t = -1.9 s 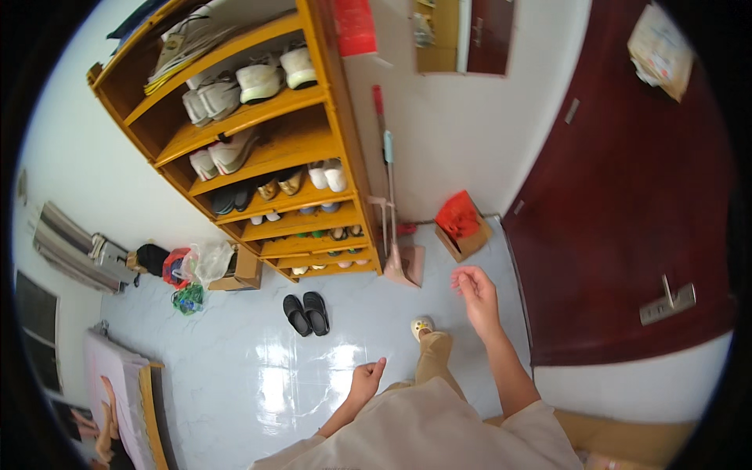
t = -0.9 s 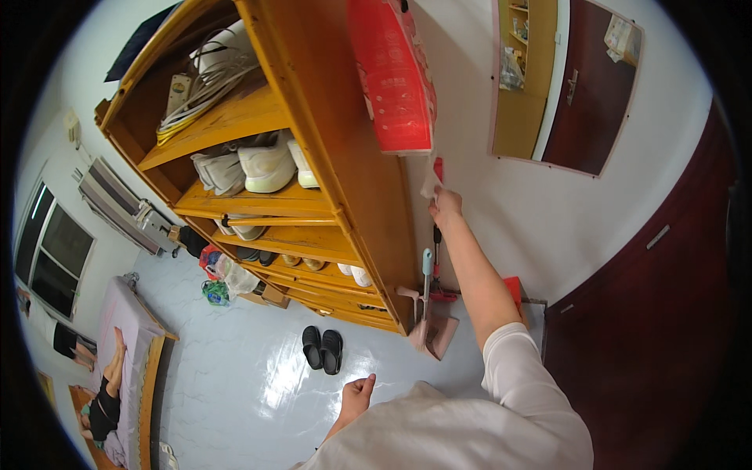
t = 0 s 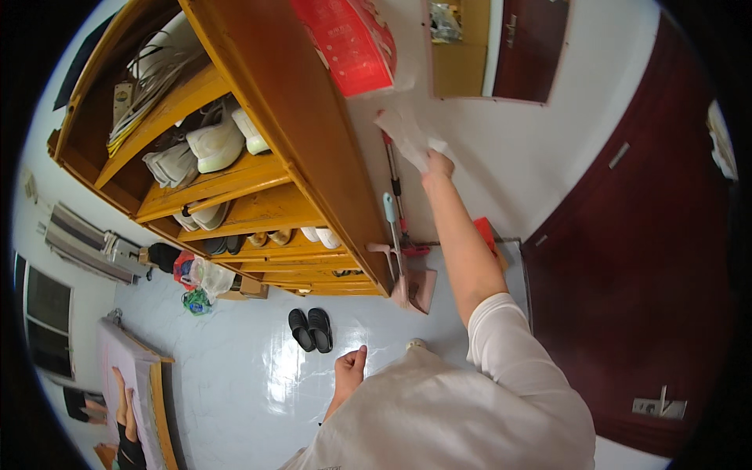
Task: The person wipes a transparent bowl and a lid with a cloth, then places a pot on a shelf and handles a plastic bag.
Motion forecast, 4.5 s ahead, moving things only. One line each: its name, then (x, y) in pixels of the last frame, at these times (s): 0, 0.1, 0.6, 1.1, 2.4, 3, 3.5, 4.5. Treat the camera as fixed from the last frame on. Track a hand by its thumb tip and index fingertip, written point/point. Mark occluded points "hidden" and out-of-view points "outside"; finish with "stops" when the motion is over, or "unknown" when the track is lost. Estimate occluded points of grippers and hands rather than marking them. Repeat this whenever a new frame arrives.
white paper tissue: (410, 136) (446, 176) (512, 415) outside outside outside outside hidden
left hand: (364, 347)/(361, 370) (364, 355)/(361, 378) (403, 427)/(384, 434) outside outside outside outside unknown
right hand: (430, 145)/(427, 146) (471, 180)/(467, 179) (526, 432)/(521, 435) outside outside outside outside unknown

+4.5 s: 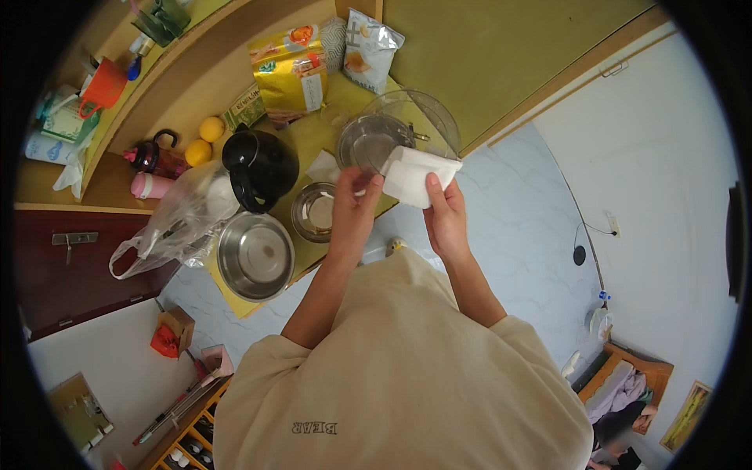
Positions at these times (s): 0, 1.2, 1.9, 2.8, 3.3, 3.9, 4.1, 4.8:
white paper tissue: (417, 176) (411, 202) (427, 218) (422, 225) (446, 214) (454, 208) (455, 198) (446, 195)
round transparent lid: (405, 136) (397, 153) (407, 170) (415, 161) (408, 155) (426, 176) (426, 171) (423, 164)
left hand: (377, 174)/(369, 167) (346, 179)/(363, 192) (347, 180)/(360, 182) (369, 189)/(381, 191) (361, 176)/(374, 178) (376, 184)/(381, 193) (375, 181)/(381, 190) (381, 181)/(398, 171)
right hand: (436, 173)/(425, 162) (434, 191)/(428, 182) (450, 202)/(447, 181) (447, 211)/(452, 202) (456, 214)/(456, 186) (456, 219)/(456, 200) (472, 208)/(466, 205) (433, 233)/(430, 195)

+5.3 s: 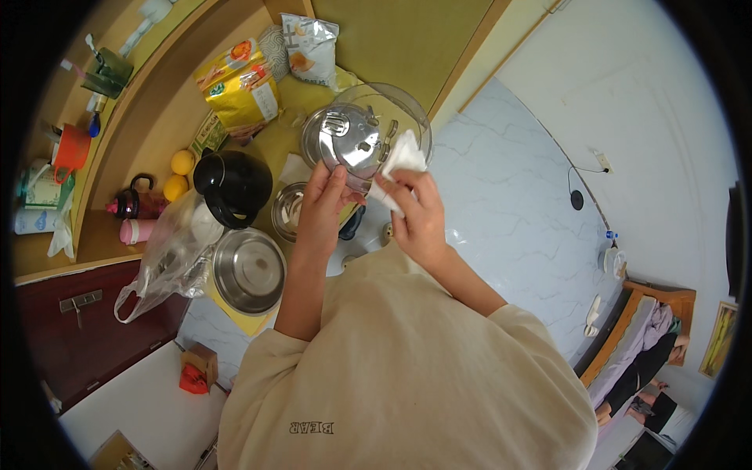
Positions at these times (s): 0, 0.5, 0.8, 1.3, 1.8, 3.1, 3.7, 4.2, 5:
white paper tissue: (399, 164) (433, 139) (404, 168) (360, 187) (354, 156) (367, 152) (336, 221) (365, 176) (428, 170)
round transparent lid: (375, 139) (392, 148) (388, 168) (349, 177) (372, 188) (364, 188) (365, 174) (355, 182) (399, 194)
left hand: (337, 167)/(352, 153) (345, 172)/(362, 156) (367, 178)/(375, 155) (310, 155)/(389, 142) (354, 161)/(397, 146) (352, 162)/(391, 155) (332, 152)/(385, 138) (321, 156)/(389, 138) (414, 195)/(387, 135)
right hand: (401, 203)/(384, 178) (453, 140)/(449, 124) (412, 185)/(404, 158) (375, 225)/(368, 210) (366, 176)/(366, 150) (380, 160)/(380, 147) (359, 225)/(350, 217) (383, 191)/(375, 178) (455, 157)/(434, 152)

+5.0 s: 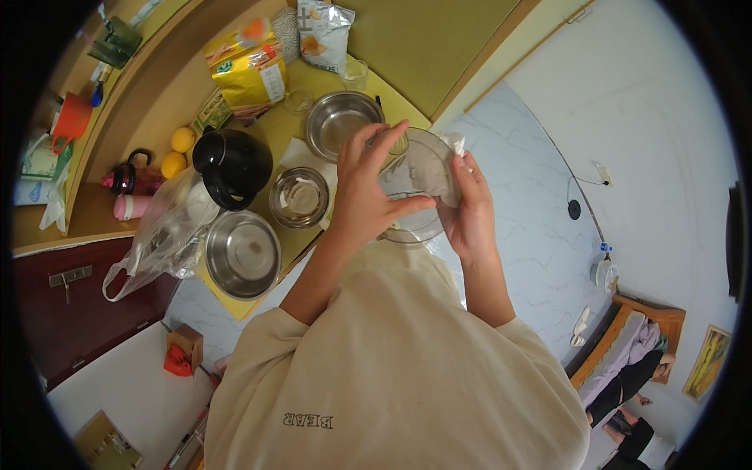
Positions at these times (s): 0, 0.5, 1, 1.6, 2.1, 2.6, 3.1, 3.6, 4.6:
white paper tissue: (437, 164) (480, 146) (440, 162) (425, 127) (434, 127) (386, 159) (454, 137) (423, 134) (401, 160)
round transparent lid: (405, 186) (410, 174) (396, 170) (410, 180) (424, 178) (414, 185) (413, 187) (409, 179) (389, 164)
left hand: (421, 189)/(400, 125) (363, 144)/(399, 130) (349, 147)/(385, 131) (381, 155)/(409, 139) (395, 157)/(417, 143) (358, 147)/(411, 150) (378, 160)/(405, 154) (374, 155)/(396, 143) (355, 149)/(373, 132)
right hand: (467, 154)/(444, 148) (491, 144)/(483, 133) (443, 177)/(441, 172) (433, 141)/(433, 136) (430, 147)/(433, 140) (387, 184)/(382, 176) (466, 136)/(463, 132) (430, 151)/(433, 142) (418, 167)/(410, 161)

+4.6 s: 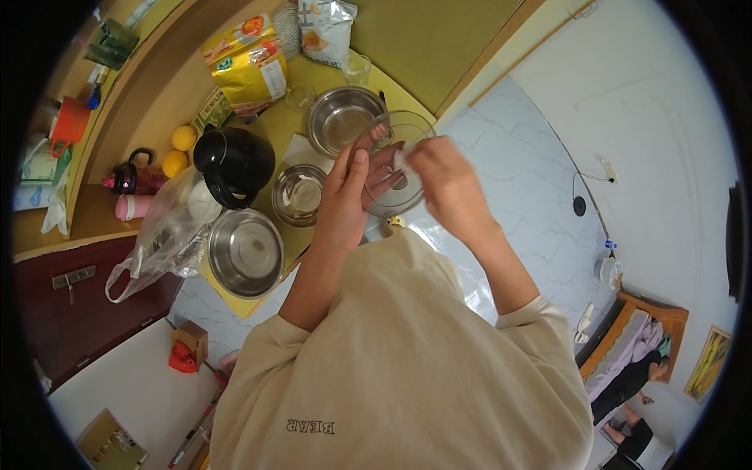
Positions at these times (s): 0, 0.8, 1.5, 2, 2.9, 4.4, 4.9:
white paper tissue: (405, 159) (413, 154) (415, 155) (403, 143) (385, 142) (375, 153) (360, 153)
round transparent lid: (394, 163) (394, 155) (395, 152) (394, 149) (394, 127) (381, 108) (372, 114)
left hand: (358, 147)/(377, 130) (361, 146)/(380, 126) (364, 148)/(380, 129) (365, 141)/(378, 123) (361, 124)/(371, 107) (347, 115)/(362, 95) (337, 115)/(363, 95)
right hand: (423, 167)/(415, 160) (423, 165)/(426, 149) (416, 178)/(415, 172) (406, 151)/(410, 148) (377, 168)/(381, 159) (367, 160)/(368, 151) (366, 164)/(367, 157)

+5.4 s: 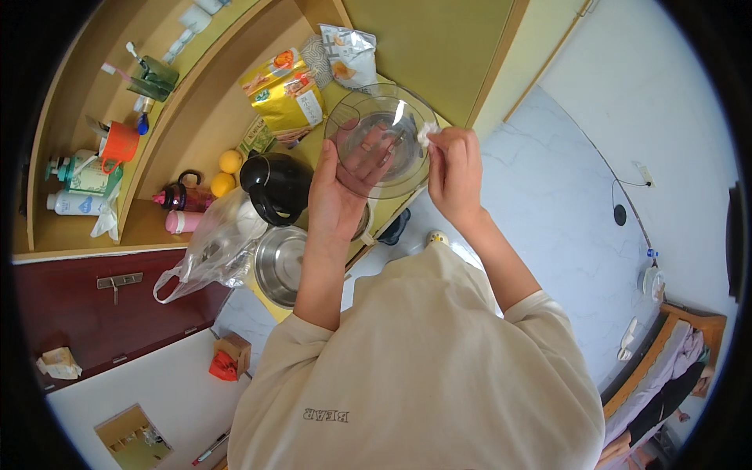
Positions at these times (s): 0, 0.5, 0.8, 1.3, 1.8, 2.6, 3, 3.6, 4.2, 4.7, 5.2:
white paper tissue: (428, 134) (426, 113) (423, 175) (431, 166) (459, 148) (422, 163) (456, 173) (432, 177) (429, 192) (436, 182) (426, 171)
round transparent lid: (381, 141) (393, 156) (393, 146) (408, 151) (419, 152) (430, 175) (444, 197) (442, 199) (426, 204) (434, 191) (424, 182)
left hand: (322, 140)/(354, 122) (343, 144)/(370, 133) (339, 143)/(365, 128) (355, 150)/(380, 136) (368, 149)/(394, 134) (381, 168)/(401, 160) (423, 176)/(423, 170) (412, 177)/(419, 175) (401, 178)/(398, 169) (412, 177)/(403, 165) (404, 169)/(403, 161)
right hand: (432, 148)/(434, 139) (438, 126)/(439, 120) (428, 188)/(427, 180) (433, 175)/(433, 166) (467, 164)/(470, 155) (408, 200)/(413, 185) (459, 182)/(468, 175) (439, 197)/(444, 187) (428, 203)/(440, 189) (431, 201)/(444, 180) (417, 205)/(429, 180)

